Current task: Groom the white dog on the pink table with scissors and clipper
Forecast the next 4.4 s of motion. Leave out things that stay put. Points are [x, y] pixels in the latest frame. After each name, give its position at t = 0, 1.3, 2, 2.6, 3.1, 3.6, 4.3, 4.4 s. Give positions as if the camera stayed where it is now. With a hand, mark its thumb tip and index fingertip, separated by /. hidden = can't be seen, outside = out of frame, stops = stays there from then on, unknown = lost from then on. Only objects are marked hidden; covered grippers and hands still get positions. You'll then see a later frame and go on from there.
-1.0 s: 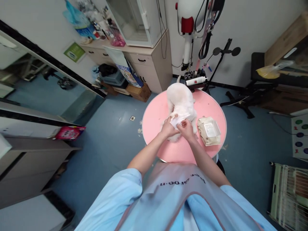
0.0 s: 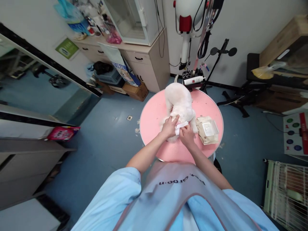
white wet wipe: [181, 127] [185, 129] [183, 125] [183, 128] [183, 130] [184, 124] [188, 123] [190, 126]
left hand: [179, 129]/[178, 116] [177, 125]/[175, 121] [174, 122]/[176, 124] [171, 119]/[171, 117] [174, 129]/[172, 120] [176, 129]/[174, 115] [179, 127]/[174, 111] [179, 128]/[174, 111]
right hand: [180, 130]/[178, 130] [180, 138]/[180, 133] [180, 129]/[180, 127] unknown

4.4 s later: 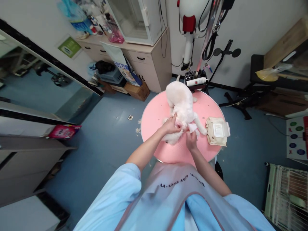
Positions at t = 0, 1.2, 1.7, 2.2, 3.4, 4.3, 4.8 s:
white wet wipe: [192, 128] [183, 127] [182, 130] [182, 132] [181, 131] [180, 131] [181, 133]
left hand: [180, 129]/[176, 112] [179, 132]/[175, 113] [176, 135]/[173, 116] [176, 135]/[172, 116] [176, 137]/[173, 117] stops
right hand: [186, 130]/[184, 128] [181, 134]/[179, 134] [176, 134]/[175, 134] [178, 136]/[177, 134] [177, 131]/[177, 131] [175, 136]/[175, 135] [176, 135]/[176, 137]

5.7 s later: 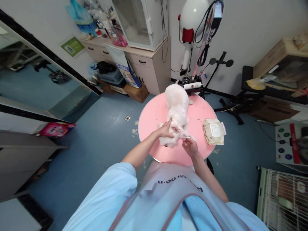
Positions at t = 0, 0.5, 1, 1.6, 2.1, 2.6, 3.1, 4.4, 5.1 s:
white wet wipe: [187, 136] [185, 120] [184, 119] [187, 121] [183, 128] [182, 125] [182, 126] [182, 127] [180, 127]
left hand: [173, 138]/[171, 118] [176, 132]/[168, 115] [172, 129]/[169, 115] [177, 128]/[175, 113] [179, 129]/[173, 114] [178, 129]/[175, 116] [179, 133]/[177, 118] [176, 131]/[175, 119] [178, 133]/[176, 119]
right hand: [185, 137]/[185, 139] [181, 121]/[182, 119] [176, 120]/[177, 119] [182, 120]/[183, 118] [179, 133]/[178, 126] [179, 131]/[178, 129] [177, 133]/[177, 131] stops

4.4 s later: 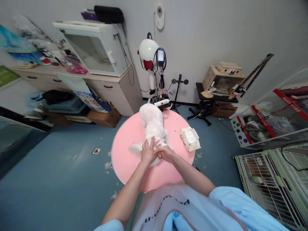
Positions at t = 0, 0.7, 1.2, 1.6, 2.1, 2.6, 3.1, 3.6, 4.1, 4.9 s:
white wet wipe: [161, 144] [159, 145] [174, 150] [174, 143] [160, 142] [157, 142] [157, 142] [158, 142] [162, 141] [156, 146]
left hand: [157, 150]/[154, 138] [159, 152]/[154, 138] [157, 147]/[149, 137] [156, 150]/[150, 136] [155, 150]/[150, 136] [154, 151]/[150, 135] [155, 146]/[149, 135] [156, 148]/[149, 133] [156, 147]/[150, 131] [152, 144]/[149, 133]
right hand: [156, 151]/[157, 149] [158, 151]/[157, 150] [170, 153]/[172, 152] [170, 142]/[171, 143] [159, 141]/[156, 145] [155, 143]/[157, 145] [156, 142]/[159, 145] [156, 142]/[157, 144] [160, 140]/[160, 142] [155, 148]/[154, 150]

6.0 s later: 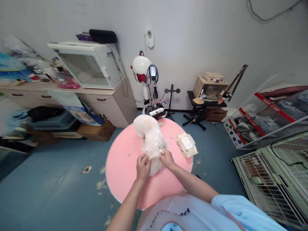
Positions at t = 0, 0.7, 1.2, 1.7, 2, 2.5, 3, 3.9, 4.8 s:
white wet wipe: [162, 151] [163, 150] [177, 139] [165, 147] [164, 148] [165, 149] [165, 143] [165, 150] [167, 151]
left hand: [149, 159]/[150, 158] [148, 151]/[147, 146] [156, 152]/[155, 151] [157, 157]/[158, 153] [150, 155]/[152, 154] [152, 158]/[154, 153] [164, 156]/[163, 151] [168, 160]/[166, 155] [168, 160]/[166, 156]
right hand: [160, 153]/[158, 156] [162, 153]/[159, 153] [172, 143]/[171, 146] [158, 157]/[162, 148] [156, 162]/[160, 149] [158, 163]/[162, 150] [165, 157]/[163, 153] [167, 157]/[168, 160] [169, 158]/[168, 160]

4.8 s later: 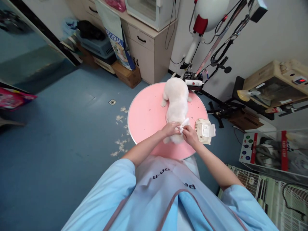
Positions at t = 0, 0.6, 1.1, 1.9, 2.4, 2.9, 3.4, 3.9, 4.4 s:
white wet wipe: [184, 125] [183, 126] [187, 129] [182, 128] [184, 125] [179, 117] [177, 117] [176, 122] [184, 125]
left hand: [181, 133]/[181, 129] [181, 133]/[181, 129] [181, 134]/[181, 129] [176, 127]/[177, 126] [175, 124]/[175, 127] [174, 121]/[175, 122] [171, 122]/[173, 123] [169, 124]/[172, 121] [175, 126]/[174, 123]
right hand: [183, 133]/[181, 133] [183, 132]/[182, 132] [185, 130]/[184, 132] [182, 132]/[180, 133] [181, 128]/[179, 127] [178, 124]/[176, 124] [175, 125]/[175, 126] [175, 129]/[174, 131] [183, 128]/[181, 129]

